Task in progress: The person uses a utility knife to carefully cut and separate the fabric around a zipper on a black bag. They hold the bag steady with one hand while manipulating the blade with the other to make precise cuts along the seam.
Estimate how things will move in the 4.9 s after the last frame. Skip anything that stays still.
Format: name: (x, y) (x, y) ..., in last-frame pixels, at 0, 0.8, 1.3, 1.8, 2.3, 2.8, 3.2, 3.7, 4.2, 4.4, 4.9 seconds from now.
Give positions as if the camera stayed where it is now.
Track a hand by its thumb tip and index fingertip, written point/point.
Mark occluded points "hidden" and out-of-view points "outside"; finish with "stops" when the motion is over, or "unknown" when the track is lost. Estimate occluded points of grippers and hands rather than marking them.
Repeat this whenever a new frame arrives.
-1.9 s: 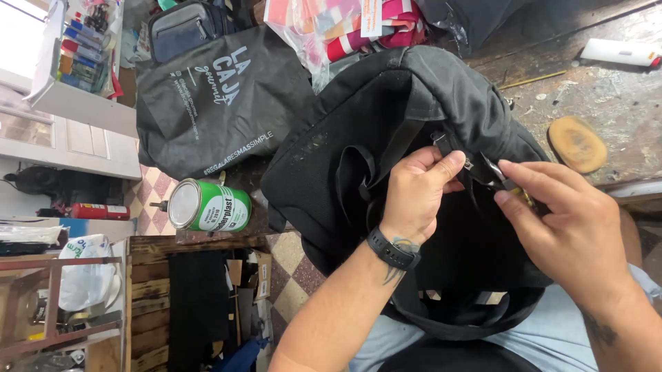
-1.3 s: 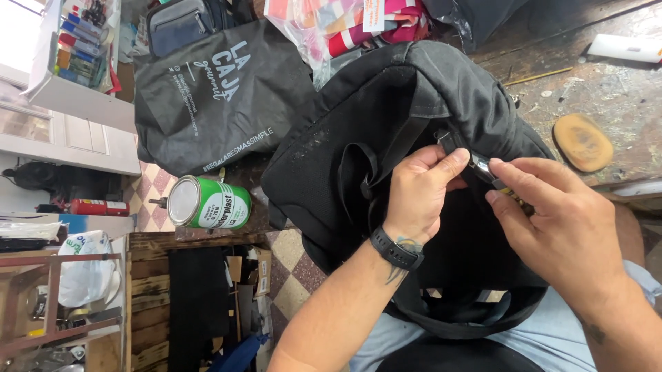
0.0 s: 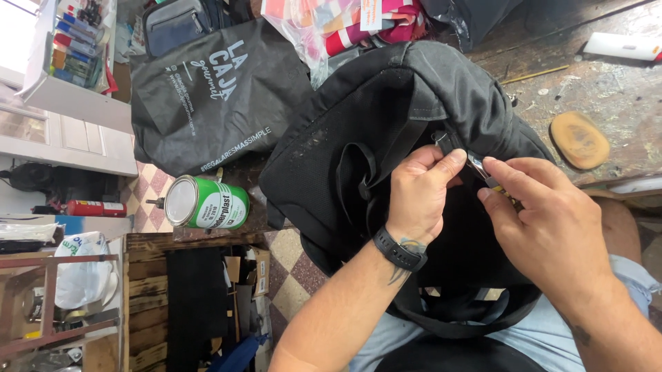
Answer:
black fabric bag: (409, 189) (411, 192) (411, 191) (412, 191) (409, 192) (389, 188) (397, 192) (390, 184) (391, 189) (390, 187) (414, 192)
yellow and black utility knife: (499, 186) (517, 196) (515, 179) (511, 190) (503, 186) (499, 187) (514, 191) (509, 145) (517, 117) (517, 124) (537, 188)
left hand: (463, 151)/(463, 162) (463, 153)/(464, 159) (462, 153)/(465, 159) (462, 153)/(464, 158) (463, 156)/(463, 154) (460, 156)/(453, 157) (462, 150)/(455, 147) (460, 152)/(459, 154) (455, 155)/(457, 155) (455, 154)/(456, 160) (467, 154)/(456, 176)
right hand: (489, 191)/(488, 165) (504, 200)/(504, 173) (506, 181)/(503, 155) (504, 195)/(500, 166) (498, 199)/(495, 168) (498, 194)/(493, 167) (511, 204)/(504, 172) (490, 152)/(497, 113) (479, 136)/(494, 100) (479, 138)/(497, 101) (525, 201)/(527, 159)

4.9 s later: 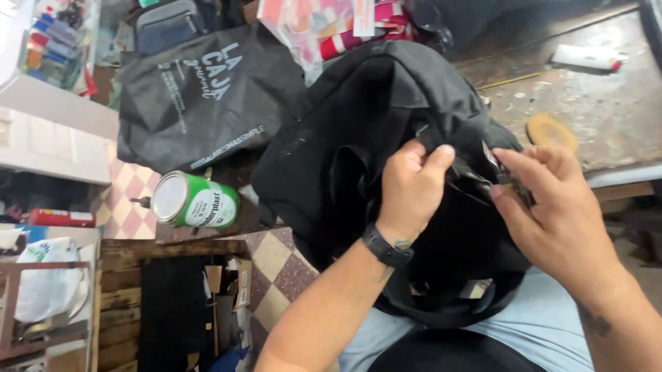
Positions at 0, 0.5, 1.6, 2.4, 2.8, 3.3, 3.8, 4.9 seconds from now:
yellow and black utility knife: (509, 180) (488, 188) (487, 187) (481, 188) (516, 188) (515, 123) (532, 134) (491, 189)
left hand: (447, 149)/(437, 171) (445, 154)/(441, 174) (445, 156)/(436, 180) (444, 157)/(434, 180) (445, 157)/(444, 173) (456, 158)/(453, 166) (452, 160)/(451, 170) (454, 160)/(454, 172)
right hand: (498, 191)/(499, 153) (485, 198)/(477, 168) (488, 198)/(479, 171) (486, 198)/(476, 172) (506, 201)/(502, 170) (473, 137)/(479, 115) (504, 124)/(515, 114) (497, 197)/(484, 173)

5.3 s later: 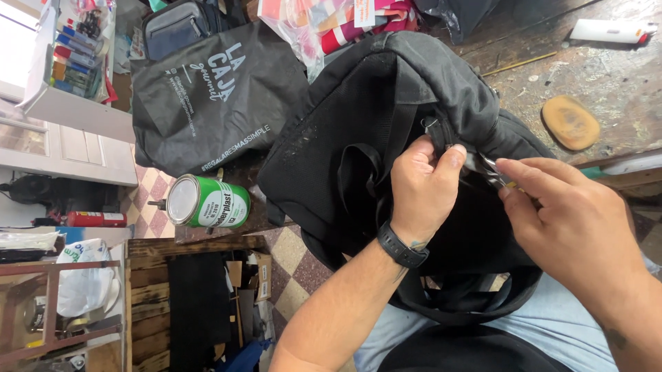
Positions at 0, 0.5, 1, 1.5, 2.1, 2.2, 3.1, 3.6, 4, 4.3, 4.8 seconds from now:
yellow and black utility knife: (506, 182) (541, 115) (546, 93) (514, 164) (504, 171) (501, 171) (552, 146) (541, 96) (559, 96) (559, 151) (495, 166)
left hand: (458, 148)/(456, 164) (459, 137)/(460, 142) (453, 132)/(450, 153) (454, 133)/(449, 152) (453, 135)/(453, 143) (451, 136)/(453, 144) (454, 136)/(456, 137) (457, 138)/(449, 152) (455, 138)/(453, 142) (459, 136)/(451, 126) (452, 133)/(453, 138)
right hand: (514, 193)/(501, 167) (486, 125)/(508, 89) (491, 107)/(511, 83) (503, 184)/(506, 137) (496, 184)/(488, 151) (495, 183)/(487, 151) (505, 151)/(528, 108) (489, 117)/(503, 90) (506, 104)/(516, 82) (549, 161)/(554, 131) (484, 171)/(480, 141)

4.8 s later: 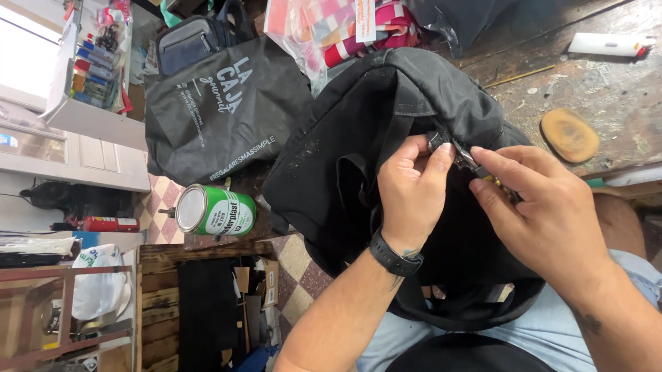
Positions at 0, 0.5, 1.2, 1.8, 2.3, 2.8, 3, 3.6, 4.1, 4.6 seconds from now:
yellow and black utility knife: (490, 179) (484, 180) (488, 173) (484, 177) (479, 172) (482, 175) (487, 176) (510, 109) (529, 103) (525, 115)
left hand: (448, 146)/(449, 150) (446, 147)/(448, 146) (447, 133)/(447, 143) (441, 136)/(445, 145) (442, 138)/(445, 147) (440, 141)/(440, 155) (438, 140)/(441, 148) (450, 138)/(448, 141) (449, 145)/(438, 168) (447, 149)/(446, 166)
right hand: (480, 184)/(475, 154) (471, 180)/(472, 152) (479, 177)/(478, 149) (474, 181)/(475, 154) (465, 173)/(465, 145) (470, 176)/(469, 150) (479, 182)/(476, 156) (489, 115)/(478, 96) (497, 103)/(502, 91) (489, 125)/(497, 95)

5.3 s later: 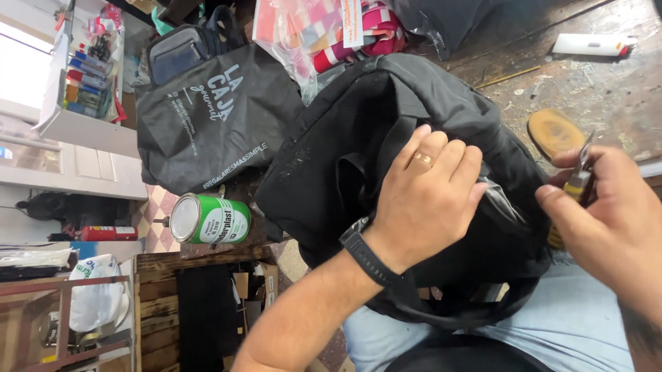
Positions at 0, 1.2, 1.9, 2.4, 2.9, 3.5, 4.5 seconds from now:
yellow and black utility knife: (575, 189) (506, 187) (485, 171) (519, 189) (504, 186) (500, 186) (505, 192)
left hand: (487, 185)/(473, 159) (456, 194)/(457, 162) (456, 190)/(461, 161) (463, 191)/(456, 171) (461, 190)/(464, 166) (458, 192)/(463, 171) (459, 193)/(468, 177)
right hand: (546, 191)/(563, 162) (510, 201)/(506, 169) (503, 189)/(492, 165) (531, 205)/(522, 178) (522, 204)/(508, 172) (520, 206)/(506, 178) (526, 209)/(510, 182)

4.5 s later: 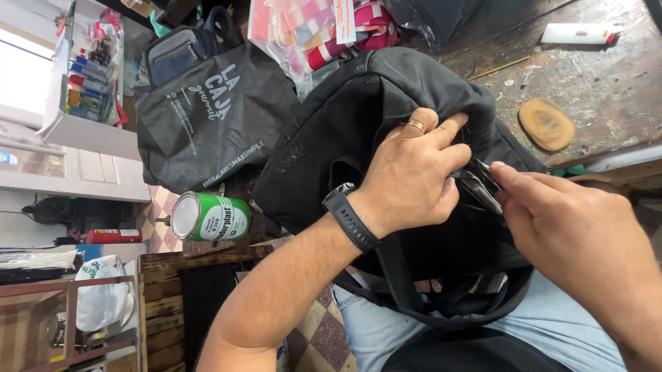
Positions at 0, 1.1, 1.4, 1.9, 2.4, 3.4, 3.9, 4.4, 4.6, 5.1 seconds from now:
yellow and black utility knife: (493, 180) (530, 191) (515, 197) (495, 177) (503, 187) (528, 204) (517, 198) (508, 198) (518, 199) (507, 191)
left hand: (447, 182)/(456, 165) (467, 172)/(463, 169) (458, 173)/(462, 168) (464, 174)/(467, 165) (460, 178)/(463, 168) (472, 165)/(474, 170) (467, 180)/(477, 166) (465, 181)/(470, 177) (464, 178)/(468, 179) (471, 181)/(468, 188)
right hand: (513, 195)/(497, 169) (537, 200)/(530, 173) (519, 206)/(506, 177) (515, 198)/(502, 167) (523, 209)/(508, 179) (541, 222)/(532, 189) (528, 222)/(524, 184) (526, 229)/(516, 191) (537, 227)/(526, 190) (523, 218)/(517, 186)

